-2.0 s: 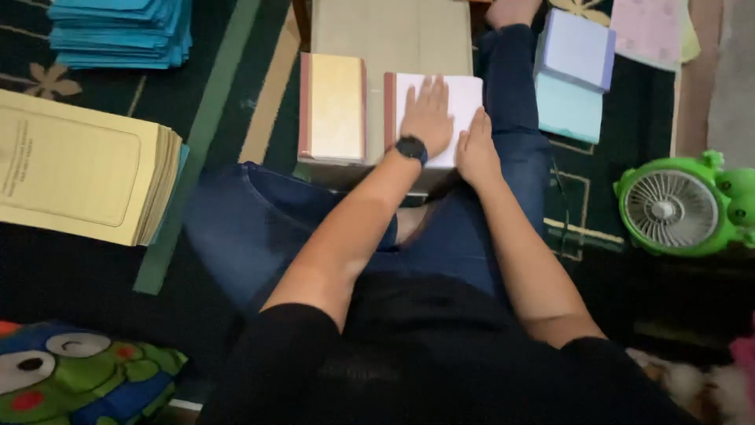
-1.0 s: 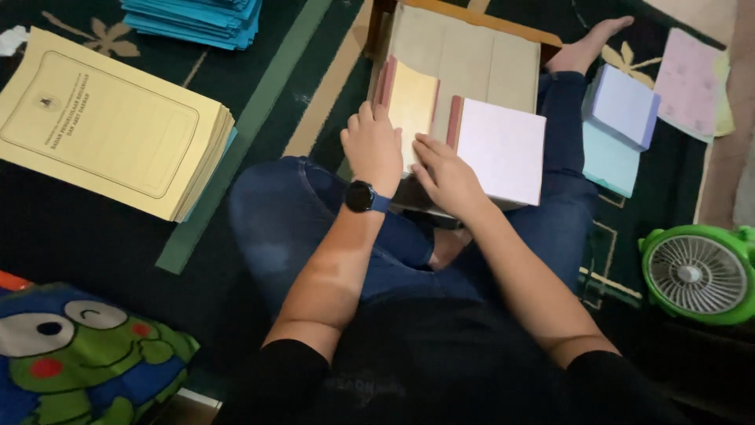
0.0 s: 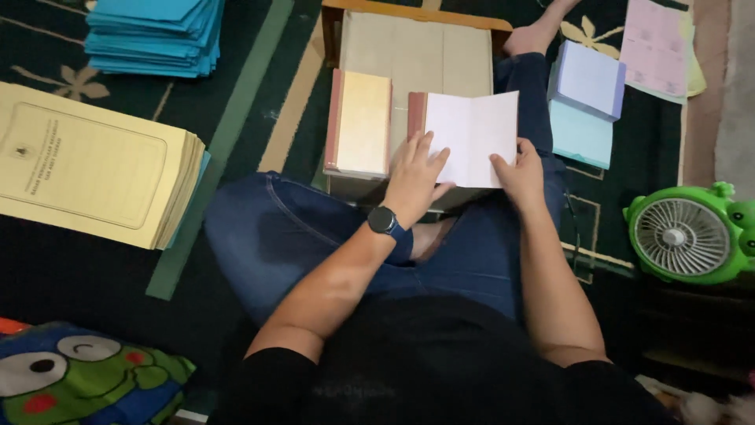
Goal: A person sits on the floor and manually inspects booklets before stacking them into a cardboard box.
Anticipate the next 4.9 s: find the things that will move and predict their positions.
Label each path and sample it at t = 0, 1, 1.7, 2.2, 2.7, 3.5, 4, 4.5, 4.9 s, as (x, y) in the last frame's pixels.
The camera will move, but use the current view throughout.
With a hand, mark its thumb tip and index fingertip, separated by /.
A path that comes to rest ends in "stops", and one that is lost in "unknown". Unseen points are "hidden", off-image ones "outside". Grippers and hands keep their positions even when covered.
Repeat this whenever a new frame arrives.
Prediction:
left hand: (452, 181)/(447, 149) (457, 186)/(433, 150) (455, 185)/(440, 153) (454, 186)/(439, 154) (456, 184)/(438, 153) (462, 142)/(466, 120) (475, 138)/(471, 112) (429, 183)/(425, 179) (365, 156)/(339, 141)
right hand: (495, 156)/(508, 141) (491, 155)/(512, 137) (481, 163)/(485, 138) (451, 157)/(459, 131) (450, 141)/(463, 114) (476, 155)/(482, 126) (478, 154)/(482, 126) (480, 154)/(483, 128) (379, 174)/(381, 148)

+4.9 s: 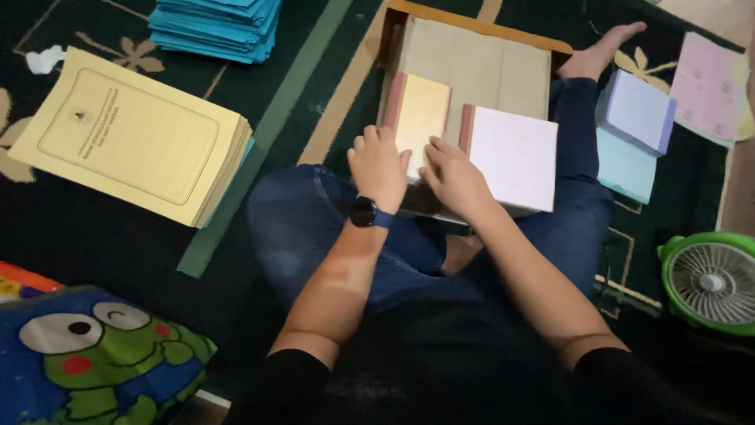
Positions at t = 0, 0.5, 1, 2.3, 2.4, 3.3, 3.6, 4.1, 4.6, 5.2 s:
yellow booklet with red binding and white pages: (418, 124) (482, 125) (503, 152) stops
left hand: (410, 155)/(387, 138) (448, 152)/(442, 150) (490, 196)/(498, 169) (484, 191)/(482, 166) (483, 190)/(482, 166) (484, 194)/(480, 167) (484, 196)/(481, 169) (498, 186)/(478, 169) (506, 184)/(510, 154) (402, 139)/(364, 109)
right hand: (423, 174)/(427, 149) (461, 160)/(475, 138) (535, 175)/(544, 167) (535, 176)/(556, 161) (533, 182)/(559, 158) (489, 141)/(502, 118) (492, 156)/(505, 132) (519, 180)/(533, 156) (517, 177)/(531, 152) (464, 157)/(473, 125)

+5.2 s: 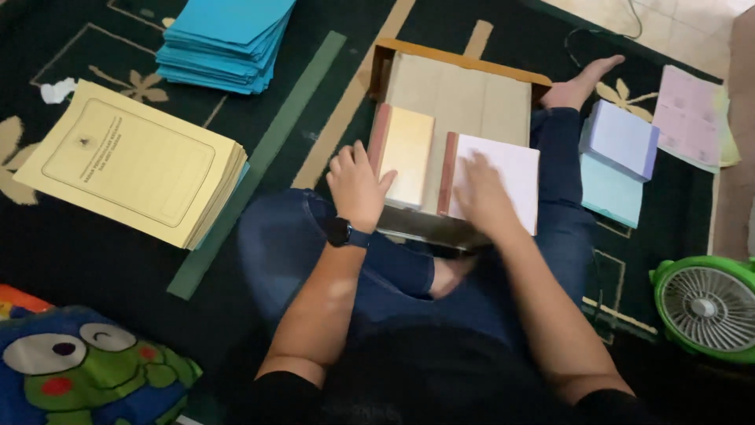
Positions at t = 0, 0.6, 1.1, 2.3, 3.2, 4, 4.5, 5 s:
yellow booklet with red binding and white pages: (401, 155) (414, 143) (508, 171) (489, 184) stops
left hand: (396, 173)/(359, 145) (400, 166)/(395, 166) (459, 194)/(452, 195) (472, 222)/(463, 194) stops
right hand: (456, 189)/(463, 159) (412, 174)/(420, 160) (506, 194)/(515, 188) (518, 200)/(534, 186) (515, 202)/(537, 185) (475, 185)/(485, 162) (474, 181)/(487, 159) (474, 178)/(489, 155)

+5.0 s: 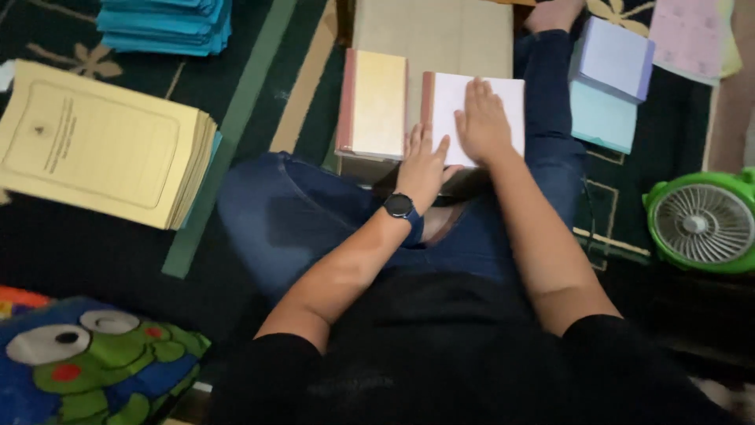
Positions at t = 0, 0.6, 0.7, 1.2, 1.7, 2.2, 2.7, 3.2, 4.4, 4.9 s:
yellow booklet with red binding and white pages: (374, 103) (374, 103) (374, 103) (374, 103) (374, 103) (376, 96) (439, 102) (476, 116) (470, 118) (460, 120)
left hand: (459, 166)/(446, 136) (458, 166)/(440, 137) (459, 164)/(442, 136) (449, 156)/(441, 136) (400, 123)/(390, 105) (362, 116)/(352, 104) (423, 138)/(418, 133) (453, 160)/(460, 144) (448, 159)/(451, 141) (447, 162)/(450, 145)
right hand: (459, 113)/(475, 84) (479, 117)/(507, 96) (469, 111)/(488, 88) (469, 124)/(492, 97) (461, 118)/(474, 105) (395, 143)/(394, 129) (441, 145)/(445, 119) (507, 134)/(510, 130) (503, 137)/(509, 131) (471, 145)/(470, 121)

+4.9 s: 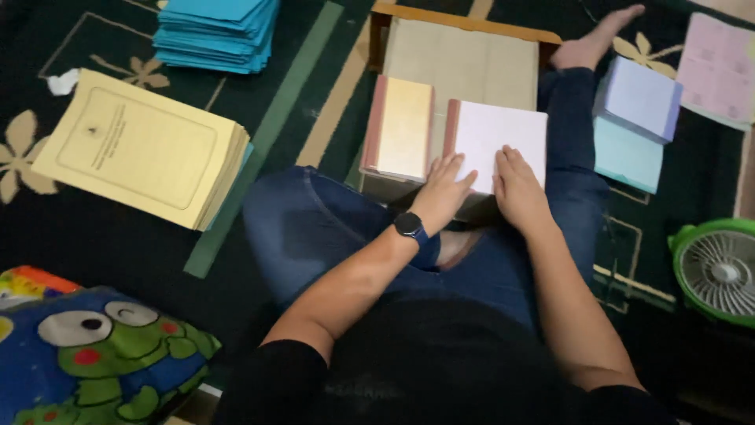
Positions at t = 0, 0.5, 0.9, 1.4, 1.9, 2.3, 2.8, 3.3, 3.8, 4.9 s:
yellow booklet with red binding and white pages: (399, 128) (399, 128) (399, 128) (399, 128) (399, 128) (399, 128) (399, 128) (399, 128) (434, 121) (491, 154)
left hand: (473, 191)/(477, 174) (473, 190)/(476, 170) (470, 190)/(472, 172) (462, 190)/(465, 169) (496, 146)/(496, 139) (493, 152)/(495, 126) (426, 155)/(422, 147) (389, 157)/(362, 141) (421, 148)/(414, 150) (473, 200)/(475, 174)
right hand: (498, 176)/(499, 154) (484, 145)/(499, 119) (484, 141)/(498, 116) (498, 181)/(515, 152) (500, 178)/(510, 151) (496, 177)/(506, 148) (501, 185)/(511, 157) (405, 181)/(409, 152) (443, 158)/(456, 128) (534, 173)/(542, 159)

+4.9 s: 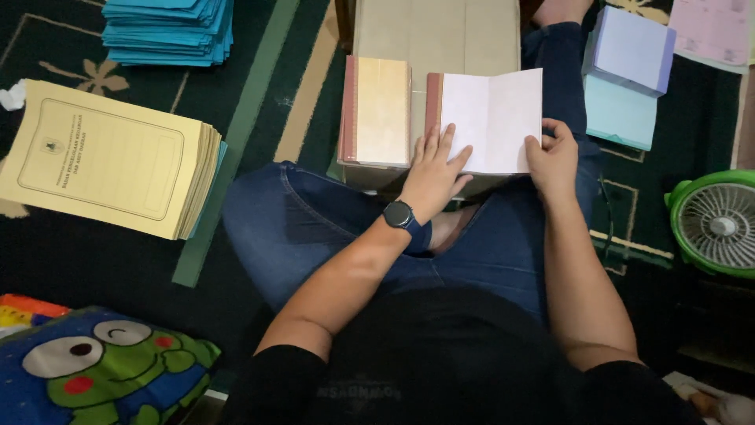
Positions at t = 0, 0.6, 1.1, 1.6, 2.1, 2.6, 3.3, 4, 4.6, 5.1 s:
yellow booklet with red binding and white pages: (377, 110) (377, 110) (377, 110) (377, 110) (377, 110) (377, 110) (377, 110) (377, 110) (387, 88) (499, 109)
left hand: (470, 174)/(470, 146) (470, 169)/(466, 141) (469, 173)/(472, 148) (469, 173)/(472, 149) (470, 171)/(457, 136) (469, 173)/(459, 137) (471, 173)/(455, 136) (377, 133)/(352, 118) (373, 122)/(365, 113) (445, 147)/(435, 127)
right hand: (533, 139)/(541, 123) (534, 140)/(542, 123) (518, 150)/(529, 125) (472, 132)/(483, 102) (474, 114)/(482, 87) (472, 119)/(483, 94) (472, 125)/(485, 99) (395, 160)/(395, 129) (389, 149)/(391, 122) (519, 137)/(529, 127)

